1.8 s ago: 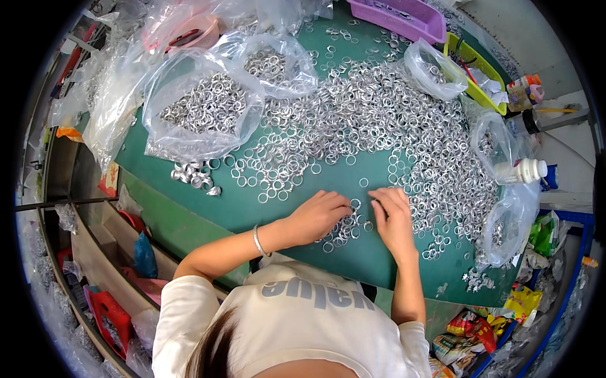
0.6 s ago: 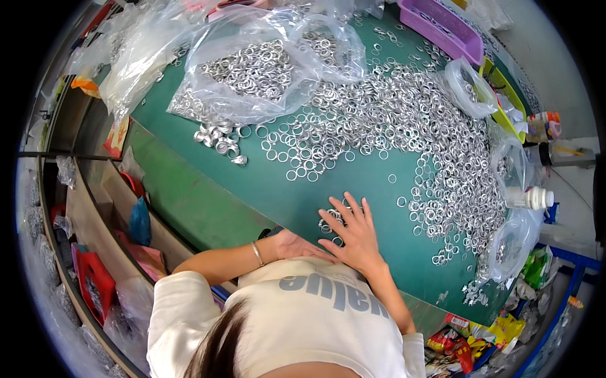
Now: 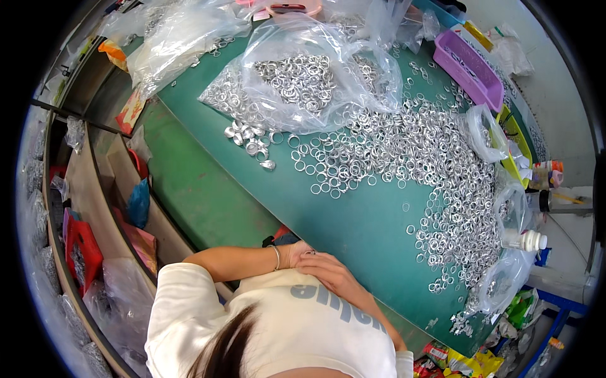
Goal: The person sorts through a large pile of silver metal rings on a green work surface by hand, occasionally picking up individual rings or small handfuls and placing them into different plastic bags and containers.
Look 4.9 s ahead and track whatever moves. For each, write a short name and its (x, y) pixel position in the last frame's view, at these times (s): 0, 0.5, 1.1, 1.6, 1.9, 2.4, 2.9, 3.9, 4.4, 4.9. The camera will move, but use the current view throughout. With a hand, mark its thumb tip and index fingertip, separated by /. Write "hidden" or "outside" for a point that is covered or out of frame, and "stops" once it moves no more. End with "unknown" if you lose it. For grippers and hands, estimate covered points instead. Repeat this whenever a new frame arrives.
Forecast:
handful of silver rings: (309, 254) (281, 249) (281, 76) hidden hidden hidden hidden hidden hidden hidden
large pile of silver rings: (412, 151) (412, 151) (412, 151) (412, 151) (412, 151) (431, 173) (431, 170) (431, 172) (423, 170) (425, 171)
left hand: (326, 238)/(331, 252) (292, 234)/(295, 242) (272, 61)/(286, 67) (351, 132)/(362, 122) (420, 150)/(431, 132) (419, 154)/(428, 127) (414, 175)/(429, 146) (404, 209)/(426, 194) (367, 213)/(386, 210) (384, 190)/(406, 187)
right hand: (312, 277)/(302, 268) (351, 246)/(346, 240) (349, 245)/(343, 240) (421, 245)/(426, 234) (475, 227)/(489, 226) (458, 212)/(477, 213) (445, 210)/(464, 208) (424, 213)/(444, 202) (400, 249)/(411, 240) (447, 226)/(455, 217)

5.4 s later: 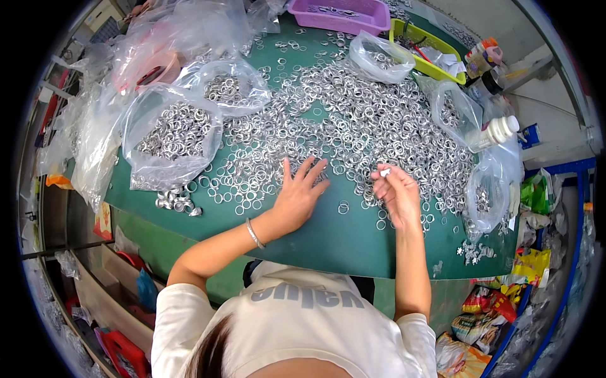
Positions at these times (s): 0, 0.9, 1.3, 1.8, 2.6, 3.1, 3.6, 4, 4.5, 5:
large pile of silver rings: (346, 128) (367, 141) (375, 130) (379, 131) (395, 125) (404, 127) (369, 123) (355, 128) (358, 125) (353, 130)
small silver metal piece: (384, 173) (425, 199) hidden hidden hidden hidden hidden hidden hidden hidden
left hand: (314, 195)/(328, 182) (355, 220)/(371, 203) (348, 162)/(361, 146) (374, 127)/(383, 114) (377, 116)/(387, 106) (385, 122)/(398, 112) (352, 169)/(364, 153) (333, 191)/(343, 172) (303, 191)/(318, 178) (316, 230)/(333, 219)
right hand: (385, 171)/(377, 166) (425, 200)/(422, 195) (411, 181)/(425, 167) (351, 154)/(381, 143) (362, 147)/(379, 141) (374, 152)/(390, 148) (390, 160)/(390, 156) (416, 189)/(421, 180) (306, 232)/(313, 205) (379, 218)/(382, 210)

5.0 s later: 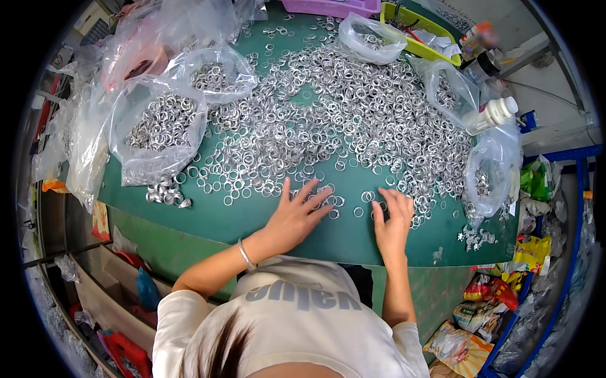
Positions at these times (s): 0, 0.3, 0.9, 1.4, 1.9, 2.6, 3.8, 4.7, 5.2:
large pile of silver rings: (346, 113) (346, 115) (331, 116) (331, 116) (331, 116) (331, 116) (331, 117) (335, 114) (335, 114)
small cluster of silver rings: (364, 202) (364, 202) (336, 209) (309, 230) (300, 229) stops
left hand: (309, 217)/(327, 205) (277, 203)/(294, 187) (319, 246)/(328, 227) (312, 246)/(318, 225) (296, 218)/(297, 203) (293, 226)/(303, 205) (257, 196)/(273, 186) (290, 186)/(292, 174) (294, 197)/(302, 183)
right hand: (375, 204)/(379, 195) (378, 198)/(382, 193) (339, 217)/(345, 210) (327, 212)/(327, 202) (319, 203)/(319, 194) (341, 211)/(336, 203) (351, 189)/(352, 179) (339, 188)/(341, 179) (343, 181)/(345, 175)

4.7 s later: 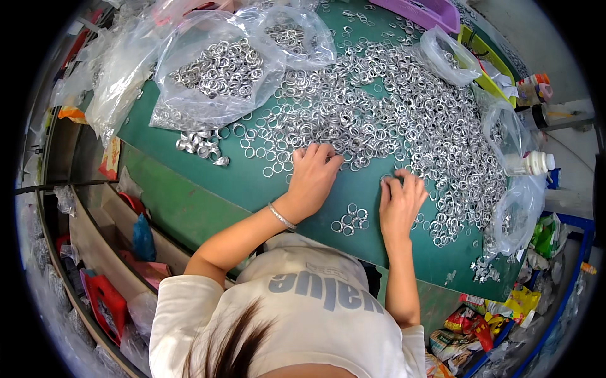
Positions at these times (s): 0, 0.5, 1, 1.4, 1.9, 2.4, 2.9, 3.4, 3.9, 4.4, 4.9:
wide silver ring: hidden hidden hidden hidden hidden hidden (339, 166) (463, 204) hidden hidden hidden
left hand: (335, 173)/(342, 161) (336, 185)/(350, 173) (334, 201)/(351, 186) (332, 180)/(333, 167) (330, 176)/(329, 168) (332, 210)/(342, 199) (295, 175)/(295, 165) (283, 170)/(284, 159) (309, 176)/(323, 154) (312, 128)/(316, 109) (331, 143)/(334, 124)
right hand: (381, 188)/(386, 180) (387, 182)/(391, 177) (372, 203)/(374, 192) (357, 177)/(359, 166) (380, 181)/(384, 171) (371, 187)/(373, 179) (346, 174)/(348, 163) (457, 190)/(459, 188) (366, 180)/(370, 158) (386, 148)/(390, 133) (364, 148)/(366, 127)

